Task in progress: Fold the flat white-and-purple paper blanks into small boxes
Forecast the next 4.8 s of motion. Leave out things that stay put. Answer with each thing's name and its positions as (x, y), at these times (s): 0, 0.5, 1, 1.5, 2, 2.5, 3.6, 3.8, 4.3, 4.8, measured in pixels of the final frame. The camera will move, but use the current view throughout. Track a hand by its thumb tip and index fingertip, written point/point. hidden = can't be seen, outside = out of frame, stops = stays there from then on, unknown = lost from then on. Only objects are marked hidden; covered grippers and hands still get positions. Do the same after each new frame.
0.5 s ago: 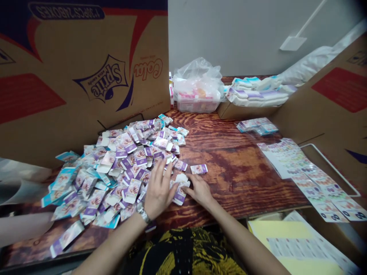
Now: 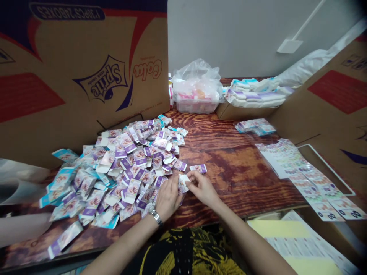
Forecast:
white-and-purple paper box: (182, 185) (180, 181) (177, 182) (163, 157) hidden hidden hidden hidden hidden hidden
white-and-purple paper box: hidden hidden hidden (179, 190) (179, 190) (181, 184) (176, 182) (175, 178) hidden hidden
white-and-purple paper box: hidden hidden hidden hidden hidden hidden hidden hidden (179, 191) (182, 184)
left hand: (179, 192)/(180, 175) (178, 188)/(179, 176) (176, 188)/(174, 169) (166, 163)/(157, 145) (177, 185)/(175, 168) (177, 192)/(179, 177) (176, 187)/(172, 168) (175, 178)/(169, 159) (171, 174)/(167, 156) (183, 192)/(178, 172)
right hand: (186, 182)/(185, 178) (184, 187)/(179, 182) (183, 181)/(179, 178) (185, 178)/(182, 167) (185, 182)/(186, 178) (185, 183)/(184, 178) (182, 185)/(175, 178) (183, 182)/(177, 171) (183, 187)/(184, 177) (187, 178)/(185, 179)

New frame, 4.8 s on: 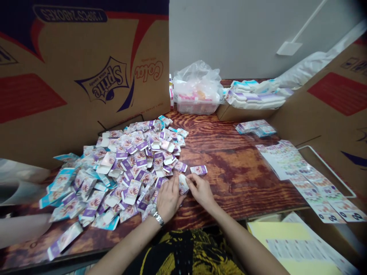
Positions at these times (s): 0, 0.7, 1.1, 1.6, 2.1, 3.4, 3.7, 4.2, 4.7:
white-and-purple paper box: hidden hidden hidden hidden hidden (179, 192) (183, 184) (181, 181) (181, 181)
left hand: (183, 193)/(178, 173) (179, 192)/(180, 175) (178, 194)/(183, 176) (179, 192)/(183, 173) (179, 189)/(181, 178) (176, 174)/(172, 156) (184, 193)/(180, 174) (177, 188)/(177, 174) (179, 188)/(180, 176)

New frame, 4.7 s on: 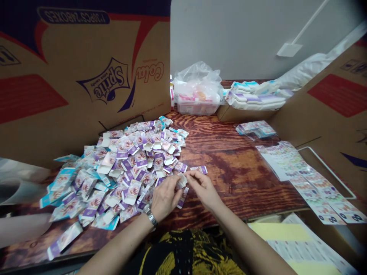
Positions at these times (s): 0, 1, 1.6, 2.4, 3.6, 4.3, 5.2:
white-and-purple paper box: hidden hidden (180, 193) (182, 186) (179, 178) (181, 180) hidden
left hand: (179, 189)/(181, 177) (180, 185)/(177, 167) (176, 164)/(172, 144) (185, 200)/(186, 188) (178, 188)/(177, 171) (179, 189)/(181, 178) (175, 153)/(164, 130)
right hand: (188, 177)/(184, 174) (185, 184)/(179, 176) (183, 190)/(184, 177) (190, 183)/(189, 180) (185, 186)/(180, 177) (187, 183)/(181, 181) (196, 173)/(194, 163)

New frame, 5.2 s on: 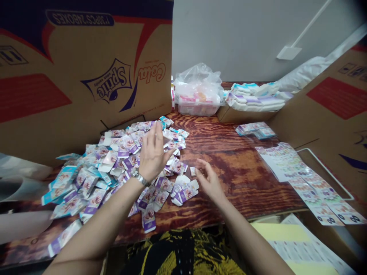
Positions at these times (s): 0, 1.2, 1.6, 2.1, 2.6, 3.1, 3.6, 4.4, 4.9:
white-and-purple paper box: (182, 192) (183, 179) (185, 182) (182, 183) (187, 162) (196, 151) stops
left hand: (175, 152)/(164, 130) (180, 189)/(178, 172) (180, 191)/(183, 178) (180, 190)/(178, 169) (184, 187)/(177, 166) (183, 202)/(185, 190) (186, 202)/(186, 190) (186, 203)/(186, 190) (184, 194)/(184, 179)
right hand: (195, 173)/(194, 163) (190, 185)/(188, 178) (191, 179)/(186, 173) (187, 183)/(181, 180) (196, 161)/(195, 153) (193, 187)/(192, 179) (194, 187)/(195, 180) (198, 185)/(196, 181) (191, 184)/(189, 180)

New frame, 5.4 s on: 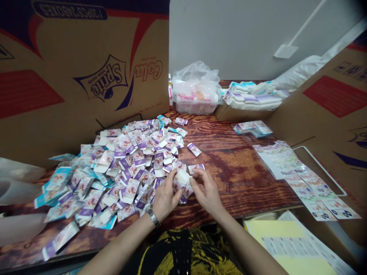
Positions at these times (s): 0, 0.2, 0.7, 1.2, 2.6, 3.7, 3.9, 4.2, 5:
white-and-purple paper box: (181, 180) (182, 179) (181, 182) (174, 153) hidden hidden hidden hidden hidden
white-and-purple paper box: hidden hidden hidden (184, 191) (183, 182) (182, 181) (180, 184) hidden hidden
left hand: (179, 188)/(178, 171) (179, 188)/(179, 172) (179, 189)/(178, 170) (175, 162)/(167, 142) (180, 191)/(180, 173) (180, 189)/(179, 169) (179, 185)/(178, 165) (170, 141)/(153, 116) (184, 195)/(184, 181)
right hand: (192, 181)/(189, 174) (188, 187)/(183, 180) (186, 180)/(182, 177) (194, 179)/(191, 169) (191, 182)/(190, 174) (187, 183)/(181, 180) (186, 187)/(179, 177) (193, 181)/(192, 174) (191, 182)/(188, 178)

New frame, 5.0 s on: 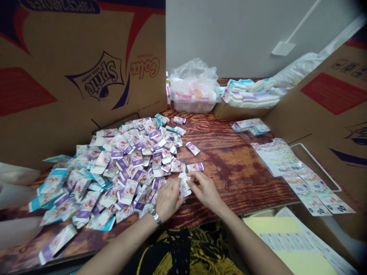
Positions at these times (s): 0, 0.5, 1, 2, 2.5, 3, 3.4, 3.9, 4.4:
white-and-purple paper box: hidden hidden hidden (182, 189) (184, 184) (185, 184) (182, 178) (182, 182) (173, 160)
left hand: (183, 195)/(183, 180) (180, 190)/(181, 177) (184, 189)/(182, 179) (171, 147)/(157, 123) (185, 196)/(185, 179) (183, 193)/(183, 178) (180, 189)/(179, 172) (180, 190)/(179, 171) (179, 164)/(167, 141)
right hand: (190, 181)/(188, 177) (187, 184)/(186, 173) (189, 181)/(183, 175) (187, 186)/(190, 171) (187, 184)/(187, 172) (190, 181)/(188, 175) (187, 187)/(183, 182) (186, 180)/(183, 177) (193, 177)/(191, 165)

